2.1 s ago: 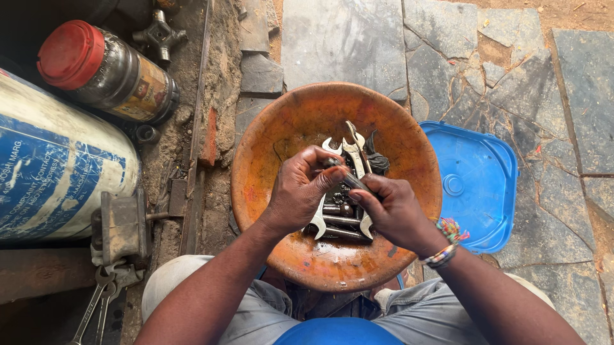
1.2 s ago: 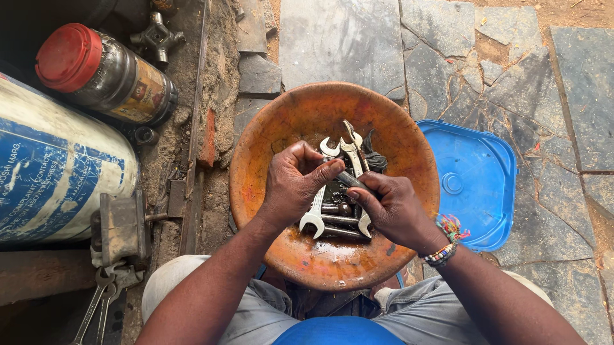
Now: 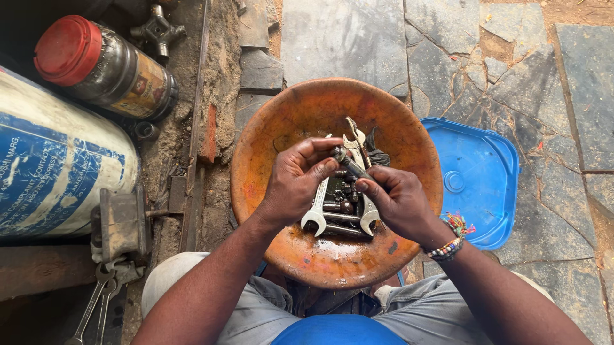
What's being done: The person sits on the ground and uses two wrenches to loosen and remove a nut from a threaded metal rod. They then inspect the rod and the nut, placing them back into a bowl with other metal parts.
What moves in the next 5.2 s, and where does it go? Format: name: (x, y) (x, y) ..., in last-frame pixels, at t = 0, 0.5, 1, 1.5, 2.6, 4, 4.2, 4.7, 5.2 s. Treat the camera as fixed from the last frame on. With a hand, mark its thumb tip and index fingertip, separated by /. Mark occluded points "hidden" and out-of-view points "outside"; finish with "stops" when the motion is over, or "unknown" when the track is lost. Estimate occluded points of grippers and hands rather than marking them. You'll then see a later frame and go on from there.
left hand: (335, 164)/(340, 146) (342, 167)/(332, 152) (338, 167)/(341, 144) (341, 166)/(332, 160) (336, 156)/(336, 139) (335, 156)/(325, 174) (333, 155)/(325, 180) (336, 161)/(338, 155) (333, 161)/(340, 150)
right hand: (356, 183)/(359, 189) (353, 189)/(358, 189) (358, 186)/(360, 192) (354, 186)/(360, 181) (355, 188)/(358, 186) (364, 182)/(369, 172) (367, 182)/(371, 168) (370, 184)/(378, 179) (364, 186)/(366, 182)

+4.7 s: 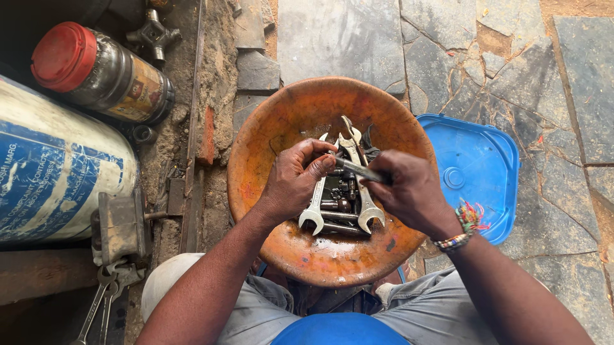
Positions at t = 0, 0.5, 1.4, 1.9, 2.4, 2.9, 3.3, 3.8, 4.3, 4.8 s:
threaded metal rod: (361, 171) (353, 169) (362, 165) (363, 172) (366, 168) (366, 169) (365, 168) (366, 172) (351, 174) (318, 179)
left hand: (332, 160)/(334, 154) (329, 159)/(336, 148) (329, 159)/(334, 147) (329, 150)/(320, 184) (331, 160)/(334, 163) (333, 164)/(332, 144) (333, 162)/(333, 166) (338, 173)/(337, 164) (318, 168)/(324, 182) (287, 178)/(284, 178)
right hand: (367, 182)/(375, 176) (361, 184)/(363, 179) (367, 176)/(372, 168) (370, 182)/(375, 168) (371, 179)/(376, 166) (373, 180)/(376, 166) (371, 179)/(374, 165) (371, 185)/(372, 169) (372, 187)/(372, 171) (356, 185)/(351, 172)

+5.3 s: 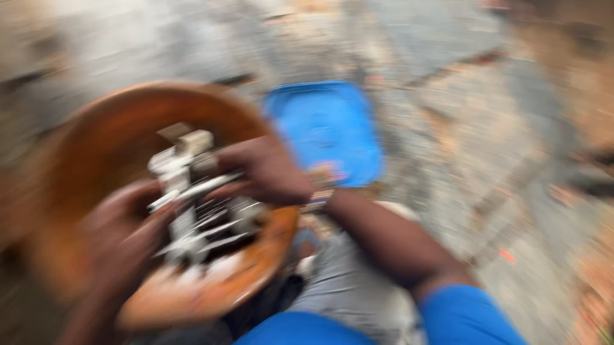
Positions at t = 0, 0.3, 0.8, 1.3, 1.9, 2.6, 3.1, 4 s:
threaded metal rod: (206, 186) (227, 181) (217, 194) (208, 201) (223, 201) (218, 199) (214, 204) (212, 195)
small metal nut: hidden (192, 191) (184, 203) (174, 210) (181, 207) (189, 204) (186, 207) hidden
left hand: (167, 215)/(163, 204) (197, 204)/(198, 186) (194, 216)/(186, 196) (178, 218)/(178, 198) (194, 215)/(192, 212) (191, 224)/(185, 196) (198, 224)/(190, 200) (181, 198)/(184, 222)
right hand: (212, 201)/(222, 178) (234, 192)/(236, 177) (229, 201)/(234, 185) (224, 204)/(226, 199) (225, 213)/(231, 198) (235, 202)/(236, 198) (228, 205)/(236, 211) (210, 210)/(217, 191)

